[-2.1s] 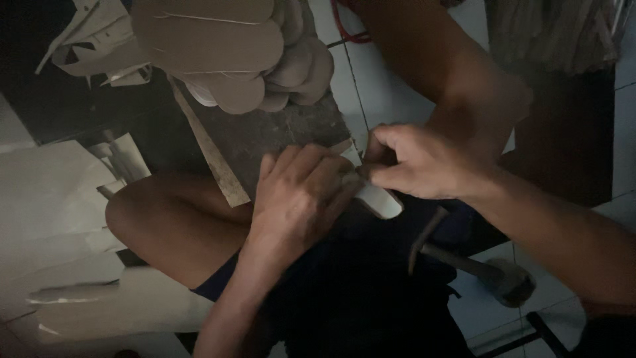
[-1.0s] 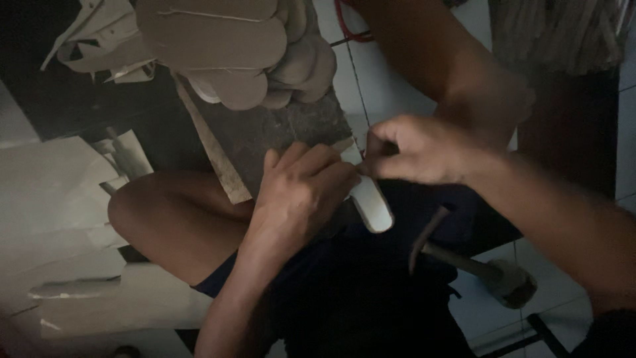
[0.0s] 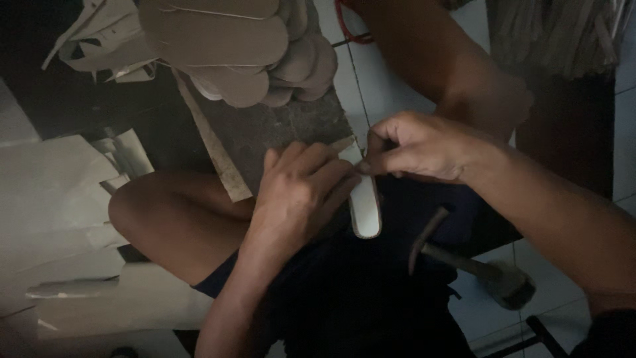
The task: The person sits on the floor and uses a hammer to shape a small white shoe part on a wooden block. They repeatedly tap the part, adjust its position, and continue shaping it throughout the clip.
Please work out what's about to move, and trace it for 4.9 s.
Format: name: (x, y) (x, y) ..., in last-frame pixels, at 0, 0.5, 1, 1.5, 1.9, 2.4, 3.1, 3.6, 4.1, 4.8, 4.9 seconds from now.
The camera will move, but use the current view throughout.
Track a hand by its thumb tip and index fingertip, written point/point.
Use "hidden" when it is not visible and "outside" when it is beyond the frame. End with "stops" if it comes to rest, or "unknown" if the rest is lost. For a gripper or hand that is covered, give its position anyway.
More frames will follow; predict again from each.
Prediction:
oval white and tan leather piece: (365, 204) (361, 205) (355, 205) (353, 205) (349, 207) (352, 202) (358, 194) (357, 192) (359, 188) stops
left hand: (353, 180)/(348, 171) (354, 183)/(346, 174) (355, 180)/(344, 175) (356, 180)/(343, 174) (355, 184)/(348, 174) (356, 182)/(346, 177) (354, 186)/(349, 173) (355, 187)/(347, 176) (348, 189)/(354, 182) (336, 195)/(348, 186) (333, 202)/(346, 191)

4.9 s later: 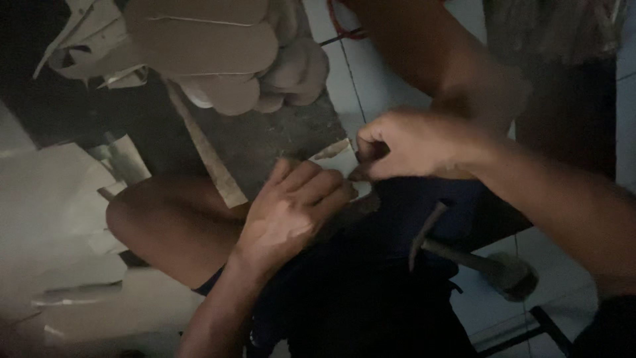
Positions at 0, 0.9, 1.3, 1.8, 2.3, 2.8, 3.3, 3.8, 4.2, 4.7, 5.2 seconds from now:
oval white and tan leather piece: (360, 188) (340, 188) (336, 192) (339, 192) (345, 175) (350, 176) (349, 171) (353, 162) (346, 168) stops
cobbler's hammer: (445, 252) (458, 217) (392, 221) (397, 219) (415, 197) (382, 182) (379, 169) (385, 160) (422, 173) (413, 165) (394, 166)
left hand: (332, 204)/(344, 193) (339, 219)/(337, 202) (340, 218)/(341, 199) (340, 224)/(344, 208) (353, 220)/(346, 191) (354, 225)/(352, 190) (358, 218)/(355, 186) (359, 212)/(360, 187) (363, 222)/(354, 187) (364, 218)/(355, 181) (358, 220)/(353, 180)
right hand: (363, 176)/(375, 170) (440, 240)/(440, 215) (373, 222)/(375, 180) (376, 225)/(378, 187) (396, 212)/(398, 185) (374, 203)/(373, 166) (376, 187)/(374, 148) (383, 184)/(382, 153) (408, 184)/(410, 140) (399, 184)/(396, 143) (388, 192)/(384, 150)

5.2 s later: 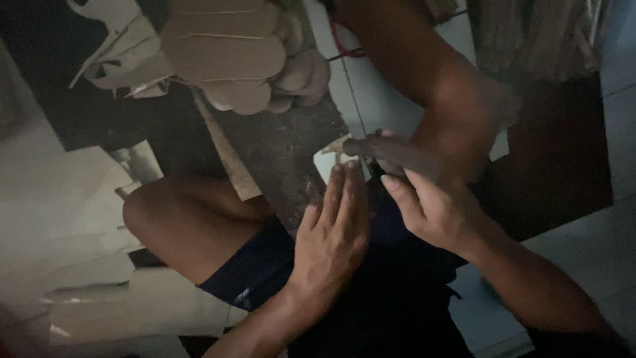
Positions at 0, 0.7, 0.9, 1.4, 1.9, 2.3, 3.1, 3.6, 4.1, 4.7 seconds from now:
oval white and tan leather piece: (350, 160) (354, 175) (360, 180) (444, 218) (565, 125) (565, 125) hidden hidden hidden hidden
cobbler's hammer: (393, 156) (414, 221) (430, 244) (431, 252) (431, 261) stops
oval white and tan leather piece: hidden hidden hidden hidden hidden hidden hidden (147, 1) (225, 179) (269, 171)
left hand: (361, 212)/(356, 174) (366, 211)/(354, 191) (336, 199)/(339, 185) (413, 229)/(420, 219) (339, 230)/(340, 216) (261, 205)/(250, 178) (195, 74)/(181, 22) (161, 52)/outside (216, 193)/(206, 170) (254, 181)/(254, 173)
right hand: (388, 181)/(383, 144) (430, 223)/(427, 192) (467, 271)/(429, 239) (446, 219)/(440, 211) (554, 133)/(553, 130) (437, 274)/(447, 260) (406, 251)/(424, 228) (394, 222)/(415, 211) (328, 183)/(342, 162) (326, 189)/(352, 165)

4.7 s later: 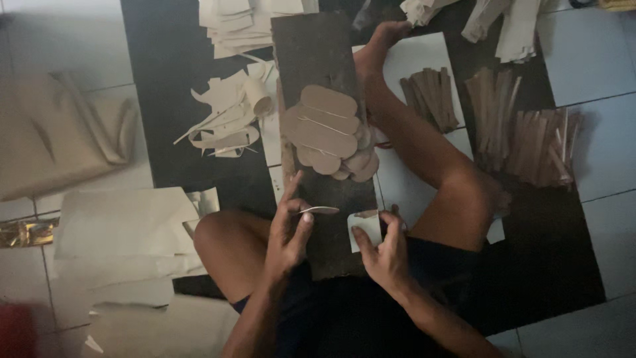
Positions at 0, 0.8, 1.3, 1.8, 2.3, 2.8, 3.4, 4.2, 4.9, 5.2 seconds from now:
oval white and tan leather piece: (319, 210) (282, 190) (276, 202) (356, 222) (358, 229) (361, 233) (372, 231) (387, 222) (383, 239) (379, 240)
long dark wooden work block: (331, 189) (329, 203) (311, 204) (311, 195) stops
left hand: (308, 215)/(308, 210) (270, 194)/(276, 180) (268, 215)/(262, 203) (354, 249)/(359, 228) (352, 237)/(352, 219) (352, 238)/(354, 225) (357, 241)/(364, 222) (365, 237)/(377, 225) (366, 237)/(371, 224) (366, 229)/(370, 219)
right hand: (355, 233)/(376, 217) (351, 234)/(356, 226) (364, 212)/(359, 207) (388, 220)/(382, 209) (372, 226)/(362, 215) (374, 229)/(365, 222) (382, 218)/(381, 207) (382, 214)/(386, 203) (378, 227)/(379, 223) (377, 229)/(381, 227)

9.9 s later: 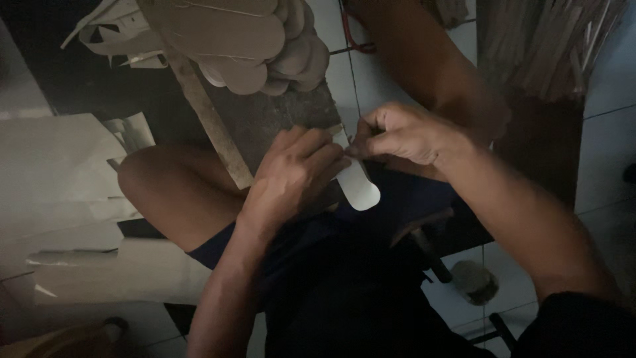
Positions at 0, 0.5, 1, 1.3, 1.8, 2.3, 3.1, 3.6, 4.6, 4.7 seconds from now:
oval white and tan leather piece: (356, 183) (353, 185) (350, 185) (350, 186) (348, 187) (345, 188) (341, 192) (337, 190) (345, 180) (346, 178)
right hand: (352, 153)/(355, 150) (351, 153)/(355, 152) (351, 155)/(357, 154) (359, 160)/(358, 155) (359, 159)/(360, 155) (363, 159)/(365, 154) (363, 162)/(363, 154) (354, 156)/(358, 157) (371, 162)/(369, 158) (365, 161)/(363, 158)

